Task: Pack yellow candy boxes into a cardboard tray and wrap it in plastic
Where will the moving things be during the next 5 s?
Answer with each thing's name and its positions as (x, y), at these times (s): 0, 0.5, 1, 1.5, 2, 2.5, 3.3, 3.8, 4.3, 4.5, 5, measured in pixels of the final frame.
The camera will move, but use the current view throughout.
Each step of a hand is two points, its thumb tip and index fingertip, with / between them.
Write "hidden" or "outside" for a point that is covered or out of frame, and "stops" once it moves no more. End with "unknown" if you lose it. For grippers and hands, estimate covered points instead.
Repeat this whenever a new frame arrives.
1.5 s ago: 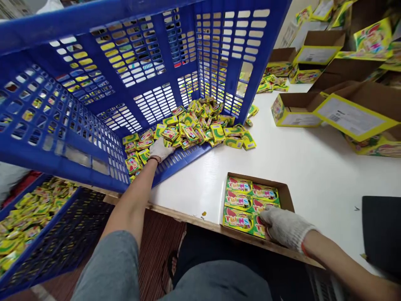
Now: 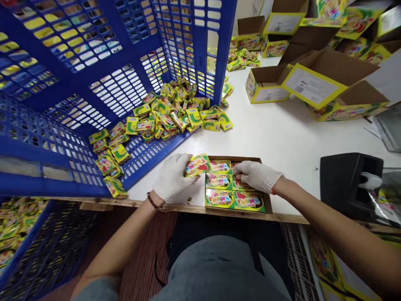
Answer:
yellow candy box: (198, 165) (247, 155) (245, 177) (243, 166) (248, 163) (253, 163) (246, 166) (242, 167) stops
yellow candy box: hidden hidden hidden hidden hidden hidden hidden hidden hidden (205, 138) (224, 195)
left hand: (196, 175)/(192, 159) (239, 163)/(236, 158) (230, 171)/(233, 163) (227, 181)/(227, 178) (240, 165)/(244, 163) (247, 172)/(249, 167) (252, 177)/(252, 169) (188, 109)/(184, 106) (185, 162)/(182, 151) (199, 151)/(194, 139) (203, 169)/(202, 160)
right hand: (237, 174)/(236, 177) (257, 145)/(257, 135) (250, 159)/(246, 157) (252, 170)/(243, 167) (252, 156)/(244, 158) (259, 152)/(251, 150) (253, 158)/(248, 152) (213, 114)/(215, 107) (209, 142)/(207, 142) (208, 143)/(205, 141) (232, 188)/(227, 185)

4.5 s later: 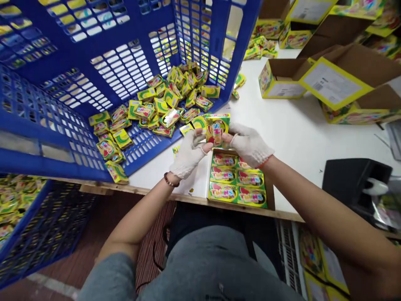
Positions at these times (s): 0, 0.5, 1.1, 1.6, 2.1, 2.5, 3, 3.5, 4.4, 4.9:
yellow candy box: (217, 130) (230, 190) (224, 194) (224, 194) (224, 194) (224, 194) (224, 194) (224, 194) hidden hidden
yellow candy box: hidden hidden (179, 158) (175, 156) (224, 150) (230, 155) (218, 160) (221, 159) (227, 159) hidden
yellow candy box: hidden hidden (192, 152) (192, 152) (197, 151) (200, 150) (195, 144) (231, 164) (224, 192) (224, 192)
yellow candy box: hidden (190, 134) (190, 134) (190, 134) (190, 134) (190, 134) (190, 134) (190, 134) (207, 140) (219, 175)
left hand: (208, 144)/(203, 130) (210, 163)/(209, 153) (218, 178)/(217, 143) (180, 160)/(169, 150) (210, 159)/(215, 144) (204, 154)/(205, 139) (198, 153)/(191, 142) (226, 177)/(226, 150) (212, 144)/(215, 142) (176, 129)/(169, 118)
right hand: (219, 136)/(215, 134) (238, 184)/(232, 181) (225, 175)/(219, 159) (225, 171)/(222, 171) (233, 146)/(232, 131) (236, 154)/(230, 149) (225, 165)/(220, 161) (234, 169)/(228, 148) (234, 168)/(236, 143) (222, 172)/(216, 169)

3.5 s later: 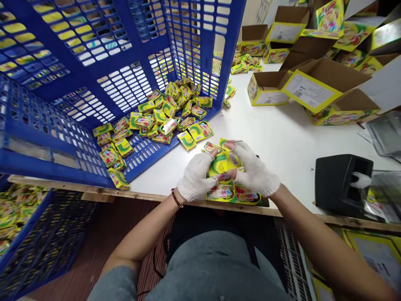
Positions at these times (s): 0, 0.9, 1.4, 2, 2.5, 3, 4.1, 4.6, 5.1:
yellow candy box: (224, 163) (221, 190) stops
yellow candy box: (186, 140) (201, 142) (215, 175) (222, 172) stops
yellow candy box: (168, 126) (168, 126) (169, 126) (221, 141) (218, 162) (220, 158) stops
yellow candy box: (224, 144) (224, 144) (224, 144) (224, 144) (224, 144) (224, 144) (251, 188) (249, 191) (248, 192)
yellow candy box: (196, 132) (196, 132) (196, 132) (196, 132) (196, 132) (196, 132) (199, 128) (210, 133) (244, 187)
left hand: (220, 175)/(218, 150) (206, 146)/(210, 145) (174, 136)/(168, 126) (215, 156)/(208, 137) (219, 167)/(219, 151) (213, 172)/(209, 154) (202, 139)/(199, 130) (213, 143)/(203, 124) (242, 165)/(238, 153)
right hand: (226, 166)/(220, 149) (227, 167)/(227, 144) (217, 173)/(212, 170) (221, 146)/(219, 130) (218, 162)/(213, 155) (229, 169)/(230, 151) (260, 187)/(252, 186) (258, 193)/(250, 187) (263, 198)/(250, 192)

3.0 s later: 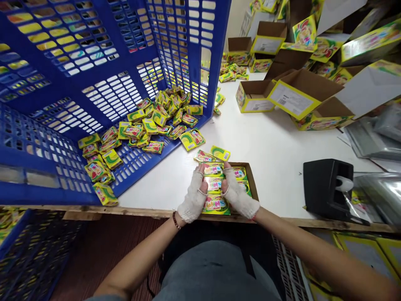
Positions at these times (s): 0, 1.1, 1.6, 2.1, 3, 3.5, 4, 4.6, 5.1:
yellow candy box: (220, 153) (244, 199) (243, 202) stops
yellow candy box: (188, 140) (191, 137) (200, 143) (234, 200) (239, 227) (253, 185) (235, 179) (234, 183) (240, 184)
yellow candy box: (205, 156) (205, 156) (205, 156) (205, 156) (205, 156) (205, 156) (205, 156) (193, 149) (240, 160)
left hand: (206, 184)/(202, 165) (195, 147)/(192, 138) (205, 153)/(194, 134) (234, 177)/(230, 164) (232, 238)/(230, 239) (253, 203)/(249, 202) (197, 151)/(202, 146) (196, 156)/(189, 148) (235, 170)/(236, 154)
right hand: (222, 179)/(223, 160) (254, 197)/(245, 196) (253, 203)/(244, 196) (257, 208)/(244, 202) (246, 203)/(240, 201) (272, 203)/(237, 163) (245, 189)/(231, 180) (243, 187)/(231, 181) (245, 160)/(237, 156)

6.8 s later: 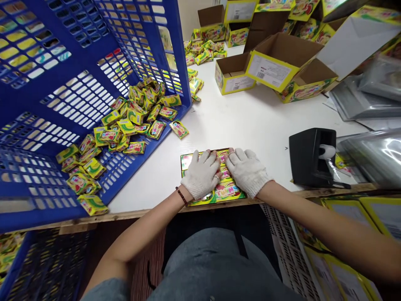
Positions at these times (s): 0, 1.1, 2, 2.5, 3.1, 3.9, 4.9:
yellow candy box: (179, 129) (182, 131) (236, 174) (218, 174) (228, 189) stops
yellow candy box: (135, 147) (135, 147) (135, 147) (144, 149) (159, 152) (223, 169) (222, 173)
left hand: (221, 173)/(220, 159) (179, 133)/(185, 126) (208, 170)/(208, 151) (151, 153)/(153, 146) (165, 162)/(158, 148) (215, 174)/(220, 157) (163, 133)/(158, 131)
right hand: (233, 166)/(227, 157) (237, 189)/(225, 161) (240, 164)/(233, 163) (220, 175)/(211, 167) (250, 190)/(235, 189) (240, 182)/(235, 177) (220, 169)/(220, 172)

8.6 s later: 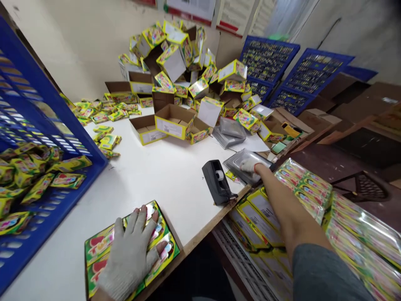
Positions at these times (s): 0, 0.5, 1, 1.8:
clear plastic cover: hidden hidden (143, 242) (128, 260)
left hand: (162, 240)/(157, 215) (131, 250)/(119, 225) (121, 240)/(125, 221) (165, 229)/(164, 210)

